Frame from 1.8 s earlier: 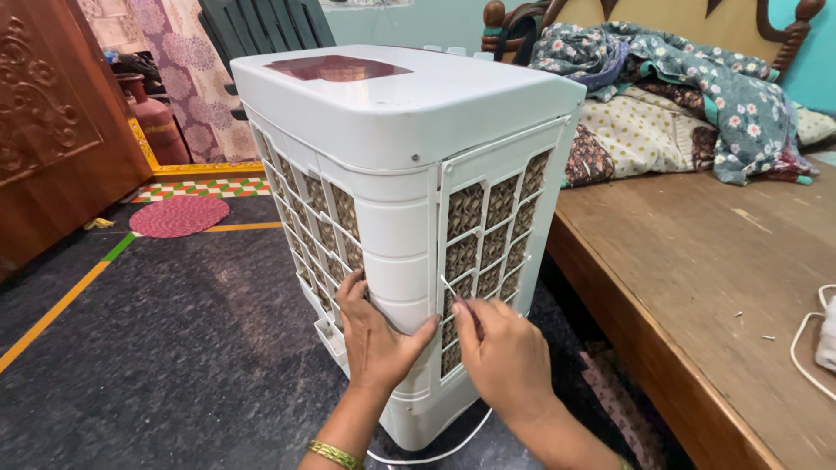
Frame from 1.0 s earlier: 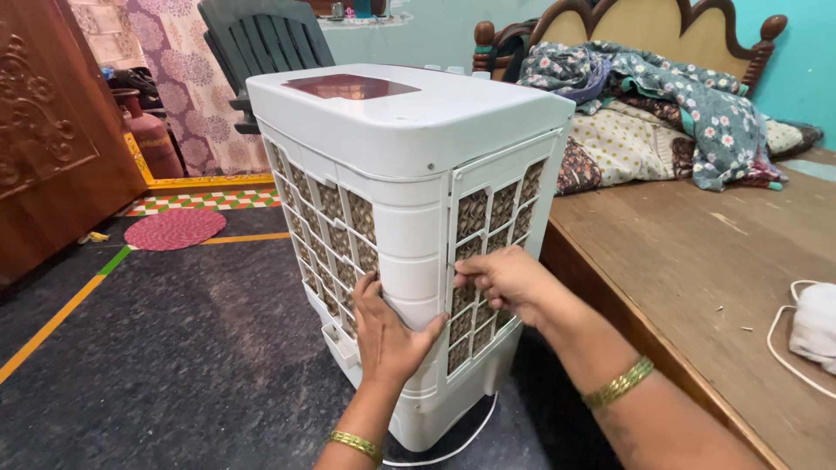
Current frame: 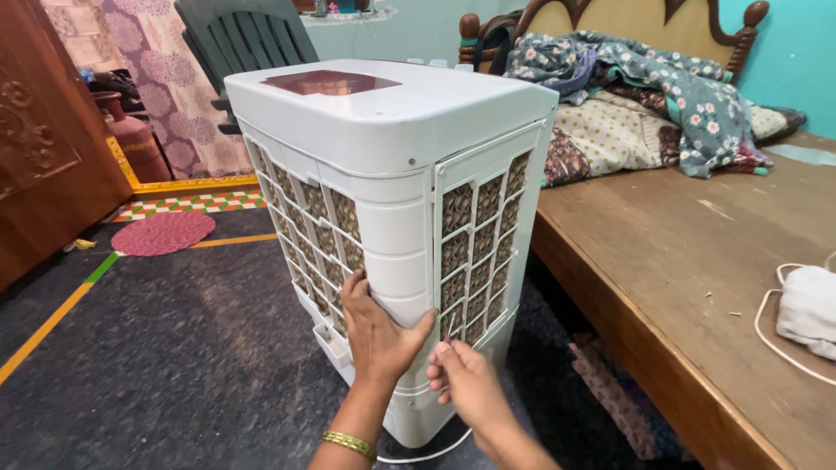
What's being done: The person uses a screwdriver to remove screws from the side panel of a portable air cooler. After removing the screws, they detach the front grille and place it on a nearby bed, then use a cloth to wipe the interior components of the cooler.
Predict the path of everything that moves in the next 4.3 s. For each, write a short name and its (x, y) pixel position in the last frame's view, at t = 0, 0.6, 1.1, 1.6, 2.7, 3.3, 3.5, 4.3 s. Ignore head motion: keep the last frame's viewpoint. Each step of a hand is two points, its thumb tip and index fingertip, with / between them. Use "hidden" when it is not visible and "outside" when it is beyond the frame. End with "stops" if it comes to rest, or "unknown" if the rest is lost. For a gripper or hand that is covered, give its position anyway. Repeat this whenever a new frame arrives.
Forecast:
small red-handled screwdriver: (447, 339) (459, 316) (433, 328) (447, 334) (409, 340) (462, 352) (448, 381) (442, 374)
left hand: (429, 313)/(366, 282) (436, 322)/(373, 279) (428, 316)/(365, 283) (428, 324)/(369, 280) (407, 311)/(366, 281) (426, 337)/(363, 274) (429, 346)/(361, 278) (428, 352)/(369, 291)
right hand: (441, 347)/(428, 365) (461, 318)/(464, 327) (428, 334)/(426, 330) (449, 334)/(440, 349) (400, 338)/(387, 352) (464, 358)/(457, 371) (452, 380)/(447, 394) (444, 376)/(441, 397)

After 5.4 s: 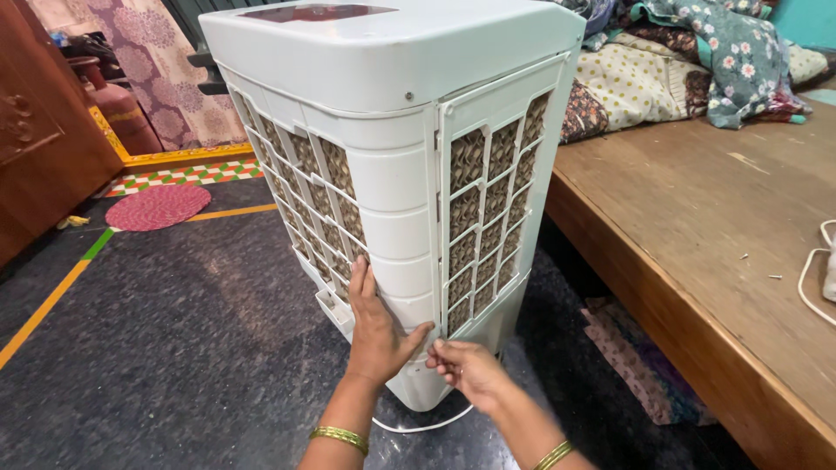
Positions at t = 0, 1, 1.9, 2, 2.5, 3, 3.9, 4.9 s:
white air cooler: (398, 189) (398, 189) (432, 172) (441, 173) (477, 198) (480, 189) (489, 190) (471, 203)
small red-handled screwdriver: (435, 347) (452, 357) (515, 44) (511, 50) (585, 186) (556, 203) (549, 227) (536, 278)
left hand: (429, 326)/(368, 265) (430, 325)/(362, 268) (472, 150)/(465, 30) (459, 159)/(450, 76) (449, 146)/(431, 63) (566, 106)/outside (549, 149)/outside (530, 213)/(474, 144)
right hand: (438, 341)/(431, 352) (453, 355)/(440, 365) (525, 57)/(525, 51) (523, 63)/(520, 58) (588, 190)/(578, 193) (563, 207)/(553, 209) (558, 233)/(549, 228) (534, 278)/(534, 283)

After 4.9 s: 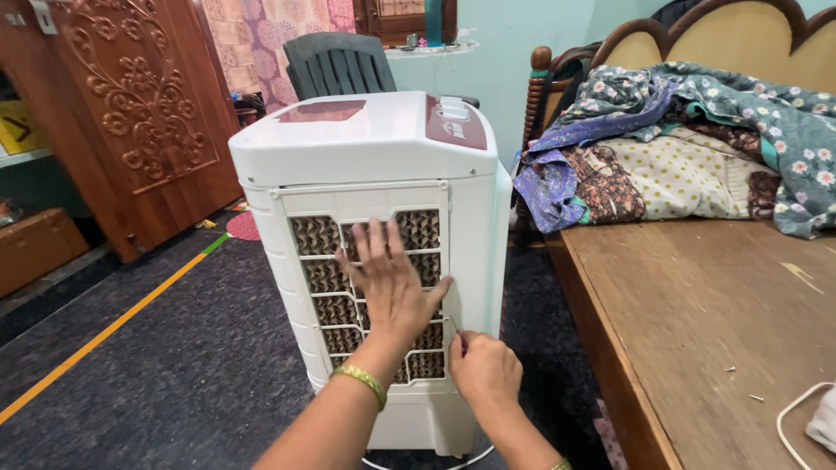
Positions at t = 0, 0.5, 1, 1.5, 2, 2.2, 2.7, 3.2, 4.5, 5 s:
small red-handled screwdriver: (461, 337) (466, 326) (478, 320) (467, 329) (463, 318) (443, 317) (442, 324) (450, 336) (481, 348) (474, 357)
left hand: (454, 280)/(388, 220) (467, 235)/(438, 148) (458, 258)/(424, 182) (456, 249)/(423, 182) (454, 254)/(435, 182) (455, 252)/(434, 181) (454, 248)/(435, 189) (449, 245)/(434, 191) (465, 314)/(389, 288) (433, 332)/(404, 286)
right hand: (455, 335)/(462, 341) (467, 327)/(476, 339) (484, 322)/(486, 331) (463, 325)/(466, 329) (460, 320)/(463, 322) (441, 316)/(444, 325) (446, 310)/(436, 313) (449, 314)/(442, 325) (474, 358)/(478, 346) (473, 363)/(477, 358)

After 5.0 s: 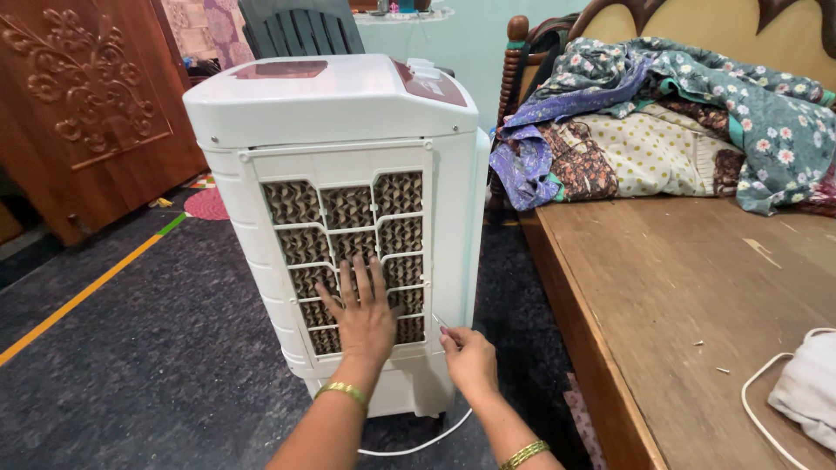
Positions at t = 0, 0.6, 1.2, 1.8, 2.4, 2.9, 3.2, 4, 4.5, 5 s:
white air cooler: (353, 228) (353, 228) (336, 204) (346, 208) (349, 206) (347, 207) (349, 206) (342, 206) (325, 202) (273, 210)
small red-handled screwdriver: (445, 330) (459, 318) (451, 318) (436, 314) (442, 320) (421, 357) (442, 339) (428, 305) (428, 327) (440, 339)
left hand: (403, 307)/(372, 259) (393, 337)/(400, 298) (406, 346)/(409, 309) (423, 336)/(405, 314) (398, 345)/(405, 312) (399, 339)/(399, 312) (397, 339)/(400, 311) (395, 344)/(400, 312) (383, 357)/(396, 307) (369, 363)/(377, 320)
right hand: (444, 337)/(448, 331) (457, 325)/(462, 321) (452, 320)/(456, 315) (435, 317)/(441, 323) (437, 325)/(441, 328) (421, 363)/(423, 361) (440, 345)/(444, 350) (436, 312)/(438, 315) (424, 337)/(427, 332) (432, 340)/(432, 342)

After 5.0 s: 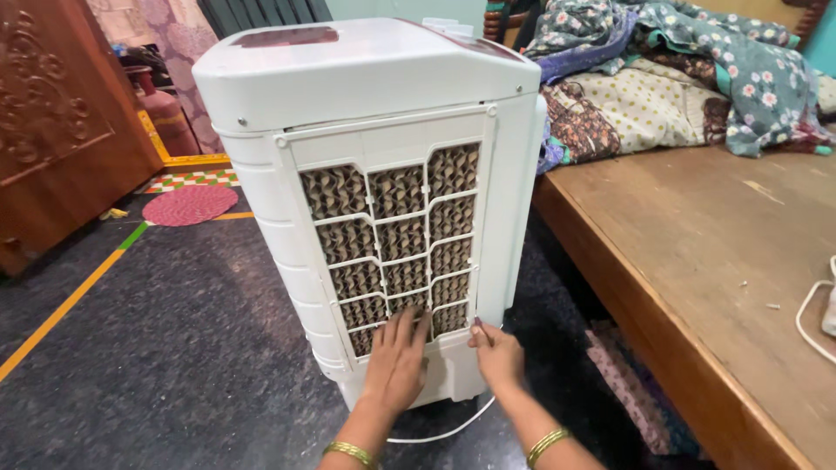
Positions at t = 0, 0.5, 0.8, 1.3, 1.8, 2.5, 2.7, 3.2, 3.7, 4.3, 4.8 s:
white air cooler: (381, 202) (379, 204) (379, 195) (373, 193) (366, 192) (361, 192) (363, 193) stops
small red-handled screwdriver: (481, 326) (481, 313) (483, 314) (484, 311) (483, 320) (490, 323) (487, 333) (492, 337) (486, 337) (487, 316) (493, 306)
left hand: (420, 363)/(424, 316) (416, 348)/(423, 310) (419, 340)/(422, 308) (416, 343)/(419, 309) (417, 339)/(418, 308) (413, 340)/(416, 306) (414, 340)/(418, 307) (414, 339)/(418, 307) (414, 341)/(418, 307) (444, 349)/(419, 304) (452, 315)/(451, 290)
right hand: (474, 328)/(472, 331) (478, 319)/(484, 317) (480, 317)/(482, 316) (483, 314)/(483, 315) (480, 329)/(482, 331) (491, 328)/(493, 326) (490, 336)/(489, 334) (491, 338)/(492, 338) (484, 340)/(484, 340) (487, 324)/(488, 320) (494, 312)/(494, 306)

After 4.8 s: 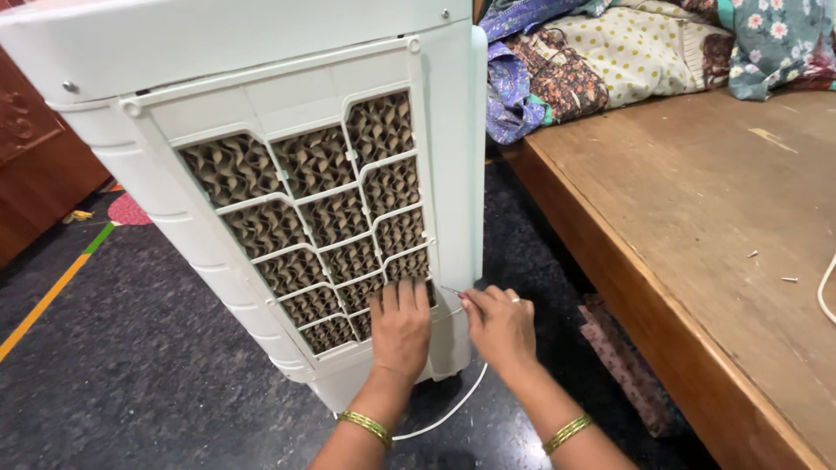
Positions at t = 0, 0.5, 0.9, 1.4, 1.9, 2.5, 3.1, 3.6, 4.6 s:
white air cooler: (294, 180) (302, 179) (304, 181) (301, 184) (314, 193) (235, 210) stops
small red-handled screwdriver: (462, 295) (467, 285) (458, 286) (443, 299) (444, 315) (362, 81) (86, 89) (147, 90) (312, 297)
white grille panel with honeycomb pad: (333, 214) (333, 214) (333, 214) (333, 214) (333, 214) (333, 214) (356, 247) (373, 239) (397, 235)
left hand: (417, 307)/(415, 278) (414, 303)/(417, 292) (416, 306)/(416, 285) (420, 306)/(416, 285) (422, 316)/(417, 295) (365, 272)/(329, 242) (214, 214)/(146, 184) (234, 260)/(223, 244) (255, 306)/(186, 254)
right hand: (464, 301)/(464, 294) (472, 285)/(472, 282) (461, 288)/(466, 292) (441, 310)/(444, 306) (450, 325)/(451, 319) (367, 97)/(363, 67) (95, 105)/(109, 96) (160, 105)/(175, 108) (290, 297)/(326, 284)

